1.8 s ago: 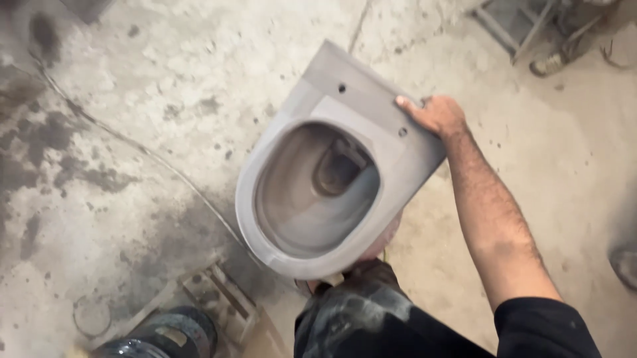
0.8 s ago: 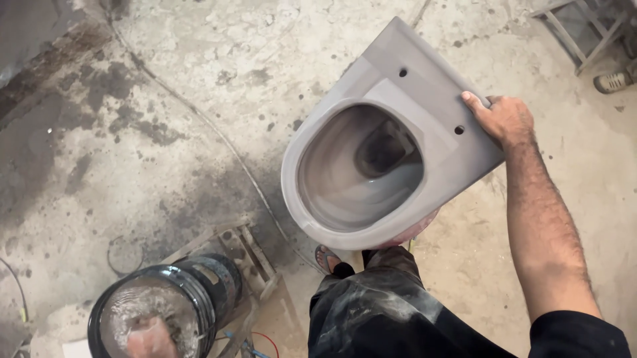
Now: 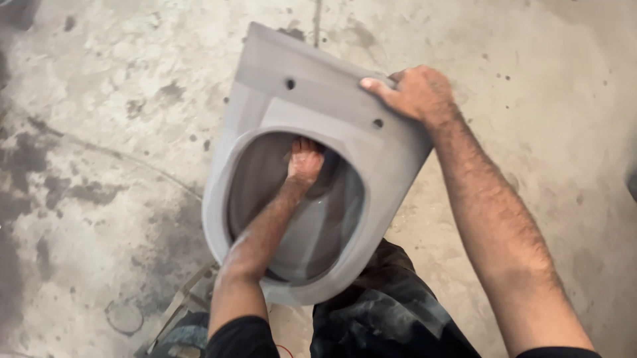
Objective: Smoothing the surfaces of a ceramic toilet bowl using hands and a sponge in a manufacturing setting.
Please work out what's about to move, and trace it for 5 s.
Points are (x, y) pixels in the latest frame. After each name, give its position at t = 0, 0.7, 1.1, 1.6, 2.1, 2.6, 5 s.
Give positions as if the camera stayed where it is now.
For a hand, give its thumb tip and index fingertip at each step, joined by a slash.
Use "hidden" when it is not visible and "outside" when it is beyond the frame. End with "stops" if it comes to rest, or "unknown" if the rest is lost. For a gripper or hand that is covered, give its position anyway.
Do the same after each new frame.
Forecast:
grey ceramic toilet bowl: (311, 167) (308, 157) (314, 167) (318, 142) (323, 139) (323, 140) (309, 147)
left hand: (315, 162)/(313, 153) (333, 171)/(330, 171) (315, 192)/(314, 191) outside outside outside outside
right hand: (365, 85)/(395, 83) (364, 84)/(391, 91) (373, 89)/(401, 90) (378, 73)/(408, 76) (379, 75)/(408, 70) (382, 74)/(409, 68) (360, 78)/(389, 73)

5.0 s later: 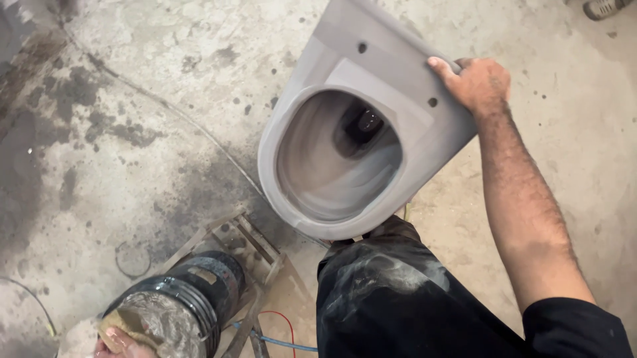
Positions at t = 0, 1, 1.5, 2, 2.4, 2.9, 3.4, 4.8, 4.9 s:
grey ceramic toilet bowl: (360, 121) (354, 121) (352, 125) (358, 125) (356, 120) (367, 108) (378, 103) (368, 104) (372, 95)
yellow sponge: (127, 328) hidden hidden hidden hidden (128, 265) hidden hidden hidden
left hand: (119, 352)/(120, 334) (354, 147)/(354, 144) (363, 144)/(364, 132) (357, 153)/(355, 149) (345, 156)/(344, 152) (117, 281)/(109, 280) (185, 302)/(170, 317) (377, 126)/(378, 116) (400, 123)/(400, 114)
right hand: (432, 61)/(457, 65) (423, 61)/(444, 73) (425, 68)/(445, 79) (430, 65)/(449, 76) (430, 59)/(449, 68) (442, 56)/(462, 62) (456, 45)/(481, 58) (426, 65)/(442, 63) (424, 67)/(439, 67)

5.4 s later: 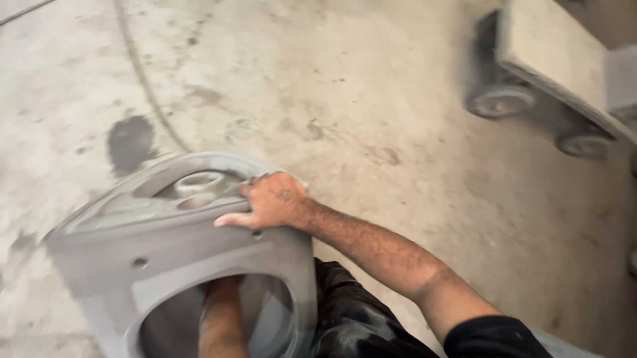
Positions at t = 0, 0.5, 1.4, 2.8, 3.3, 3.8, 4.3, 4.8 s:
grey ceramic toilet bowl: (194, 268) (204, 274) (212, 284) (219, 278) (214, 282) (217, 268) (211, 270) (214, 264)
yellow sponge: hidden hidden hidden (260, 244) (253, 246) (246, 247) (243, 248) (240, 250)
left hand: (309, 180)/(302, 170) (242, 269)/(236, 267) (223, 263)/(215, 244) (258, 246)/(242, 237) (253, 242)/(250, 239) (245, 244)/(238, 241) (247, 215)/(251, 217) (242, 253)/(237, 256)
right hand: (225, 229)/(244, 190) (222, 225)/(252, 185) (219, 231)/(245, 187) (226, 203)/(255, 174) (221, 204)/(251, 174) (225, 194)/(254, 166) (227, 193)/(252, 165) (226, 189)/(251, 161)

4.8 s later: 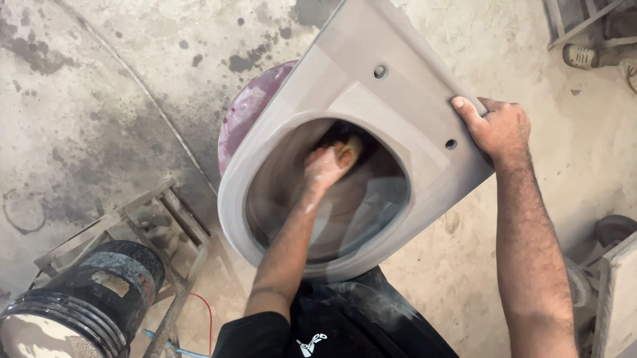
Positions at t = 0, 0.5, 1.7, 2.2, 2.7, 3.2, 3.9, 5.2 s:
grey ceramic toilet bowl: (353, 141) (348, 137) (377, 145) (371, 146) (370, 152) (355, 132) (352, 144) (353, 138)
yellow sponge: (348, 152) hidden (112, 327) (63, 351) (354, 146) (342, 154) (325, 165) (334, 135)
left hand: (350, 156)/(338, 154) (349, 128)/(347, 132) (77, 328)/(67, 326) (69, 352)/outside (341, 160)/(348, 144) (342, 147)/(341, 142) (316, 167)/(319, 160) (331, 134)/(326, 126)
right hand: (454, 102)/(473, 102) (459, 101)/(480, 101) (459, 109)/(479, 97) (458, 110)/(483, 93) (456, 115)/(474, 100) (447, 107)/(457, 94) (448, 113)/(456, 97) (457, 110)/(465, 98)

